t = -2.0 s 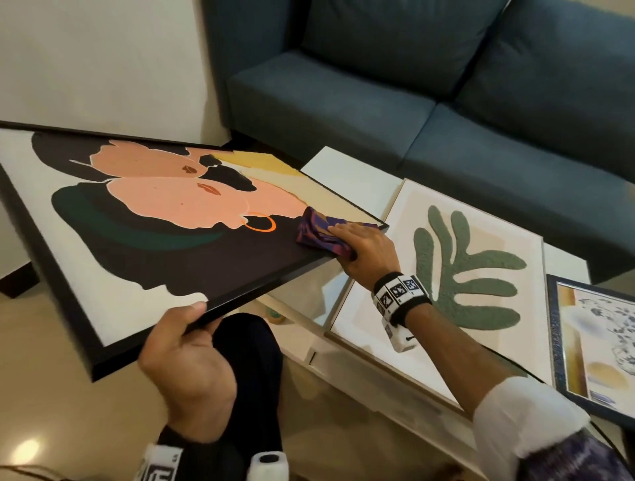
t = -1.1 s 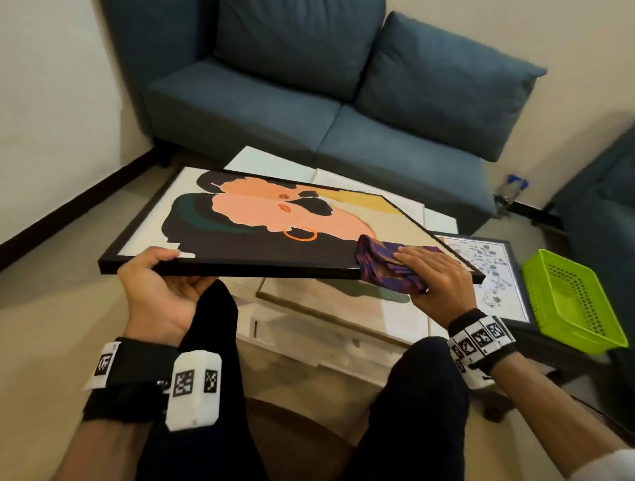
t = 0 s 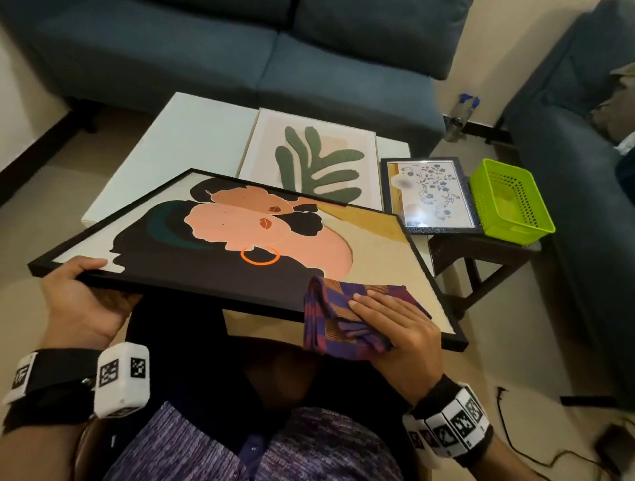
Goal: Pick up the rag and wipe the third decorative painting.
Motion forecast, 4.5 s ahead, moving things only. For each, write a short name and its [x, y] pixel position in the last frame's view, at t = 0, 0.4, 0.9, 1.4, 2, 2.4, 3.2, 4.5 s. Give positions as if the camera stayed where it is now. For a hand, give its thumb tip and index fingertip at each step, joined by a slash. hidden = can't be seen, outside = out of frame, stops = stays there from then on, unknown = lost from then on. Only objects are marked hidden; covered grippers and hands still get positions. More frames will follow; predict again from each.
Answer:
purple checkered rag: [349, 317] [347, 322] [370, 323] [390, 337] [405, 348] [430, 339] [386, 316] [332, 336]
left hand: [101, 256]/[112, 250] [202, 278]/[204, 265] [304, 308]/[316, 304] [280, 313]/[285, 307] [288, 313]/[295, 312] [288, 314]/[291, 309] [283, 324]/[284, 318] [284, 332]/[294, 333]
right hand: [355, 333]/[355, 304] [355, 335]/[353, 307] [391, 337]/[373, 302] [406, 352]/[380, 332] [410, 372]/[402, 343] [425, 356]/[412, 344] [391, 334]/[370, 312] [358, 352]/[318, 336]

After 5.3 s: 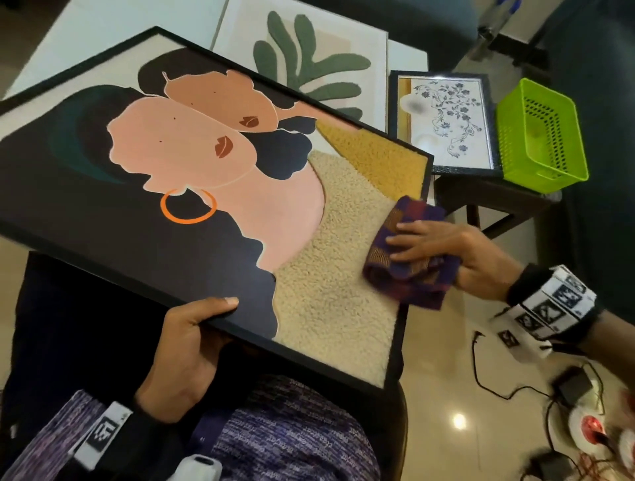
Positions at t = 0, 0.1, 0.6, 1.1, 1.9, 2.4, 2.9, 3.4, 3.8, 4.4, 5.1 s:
black-framed painting of two women: [213, 172] [213, 172] [219, 174] [217, 174] [210, 171] [209, 171] [209, 170] [208, 171] [212, 172] [210, 172] [204, 182]
purple checkered rag: [410, 253] [410, 271] [413, 220] [411, 188] [363, 196] [353, 168] [331, 135] [347, 207] [408, 177] [413, 200] [353, 450]
left hand: [240, 298]/[250, 300] [240, 299]/[251, 300] [240, 298]/[253, 293] [239, 300]/[248, 287] [237, 305]/[247, 295] [235, 305]/[241, 280] [236, 304]/[244, 278] [236, 307]/[243, 286] [237, 306]/[245, 287] [241, 301]/[243, 303] [239, 300]/[234, 293]
right hand: [416, 271]/[397, 254] [413, 290]/[391, 275] [423, 234]/[401, 223] [445, 207]/[404, 193] [396, 212]/[353, 196] [389, 186]/[344, 167] [362, 144]/[329, 125] [378, 222]/[332, 202] [438, 199]/[403, 170] [445, 230]/[408, 195] outside/[337, 424]

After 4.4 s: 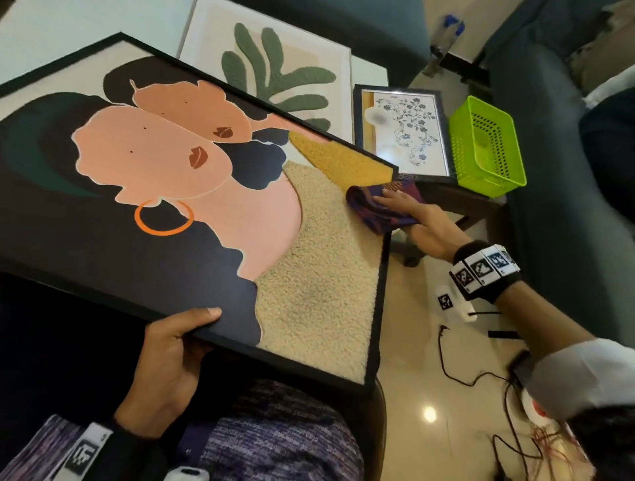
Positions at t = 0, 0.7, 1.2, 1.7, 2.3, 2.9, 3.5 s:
black-framed painting of two women: [189, 182] [183, 192] [172, 194] [128, 197] [147, 202] [122, 190] [150, 178]
purple checkered rag: [382, 205] [341, 441] [221, 365] [88, 297] outside outside [73, 52]
left hand: [224, 309]/[227, 310] [222, 308]/[217, 301] [132, 287]/[162, 261] outside/[89, 270] [86, 241]/[112, 224] [90, 258]/[98, 243] [97, 268]/[113, 250]
right hand: [411, 232]/[377, 201] [351, 474]/[325, 418] [269, 382]/[194, 364] [146, 300]/[42, 293] [21, 240]/outside outside [101, 75]/[78, 45]

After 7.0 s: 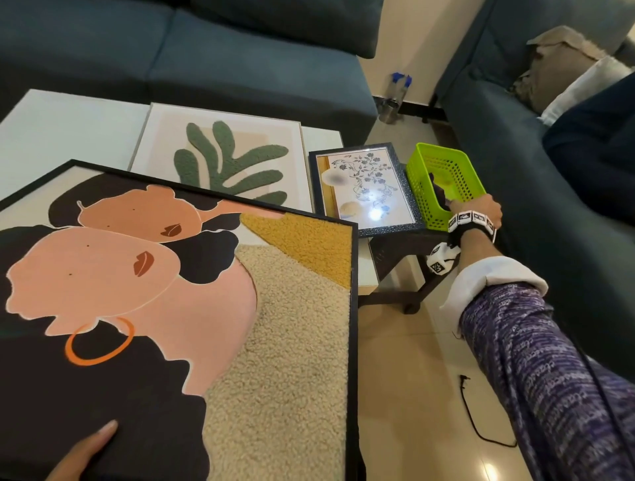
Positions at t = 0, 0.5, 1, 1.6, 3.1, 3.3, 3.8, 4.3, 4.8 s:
black-framed painting of two women: hidden hidden [120, 298] [79, 317] outside outside outside outside outside
purple checkered rag: [440, 194] [442, 201] [445, 208] [445, 208] hidden hidden hidden hidden hidden

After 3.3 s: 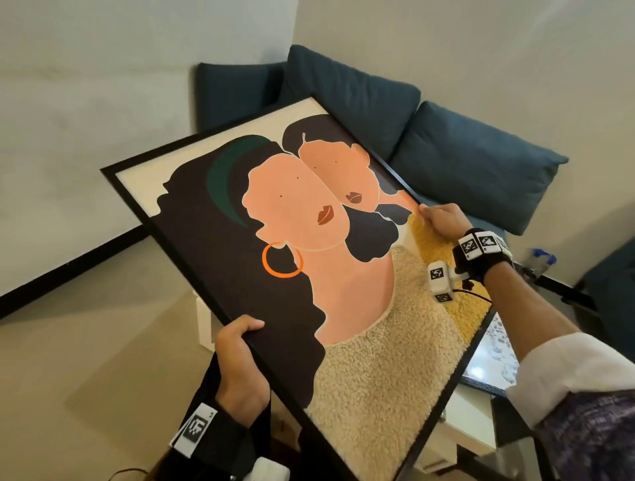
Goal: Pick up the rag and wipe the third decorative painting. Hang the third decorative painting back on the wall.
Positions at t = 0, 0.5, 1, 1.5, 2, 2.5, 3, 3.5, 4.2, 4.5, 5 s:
black-framed painting of two women: [319, 248] [295, 207] [268, 186] [246, 133] [219, 42] outside outside outside hidden hidden hidden
left hand: [269, 318]/[270, 306] [227, 263]/[235, 253] [203, 232]/[209, 219] [195, 154]/[195, 145] [155, 49]/[152, 23] outside unknown
right hand: [421, 205]/[419, 222] [395, 180]/[394, 196] [359, 166]/[359, 180] [322, 125]/[321, 135] [300, 38]/[300, 56] outside outside outside outside outside unknown

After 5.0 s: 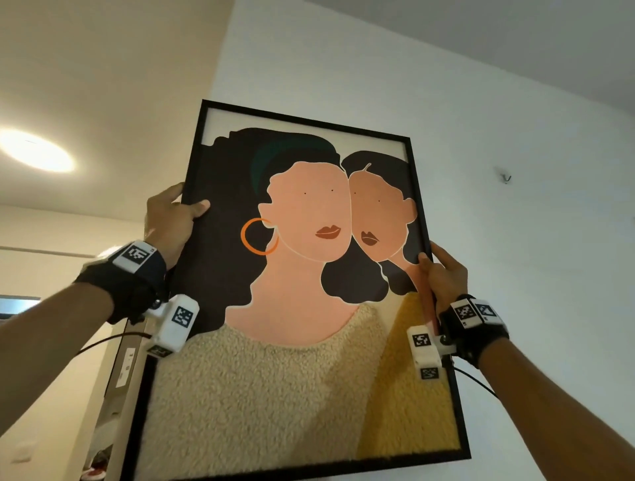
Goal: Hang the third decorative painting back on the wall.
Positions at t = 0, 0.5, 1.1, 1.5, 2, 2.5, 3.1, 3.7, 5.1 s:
left hand: [206, 200]/[200, 184] [208, 189]/[198, 179] [201, 195]/[193, 185] [196, 206]/[185, 193] [197, 208]/[183, 195] [197, 217]/[177, 203] [197, 221]/[187, 216] [195, 217]/[190, 210] [192, 227]/[177, 215]
right hand: [423, 252]/[429, 240] [418, 254]/[425, 244] [416, 261]/[421, 251] [417, 269]/[421, 257] [416, 270]/[419, 259] [416, 281]/[414, 285] [420, 290]/[420, 300] [420, 292]/[416, 301] [416, 294]/[418, 313]

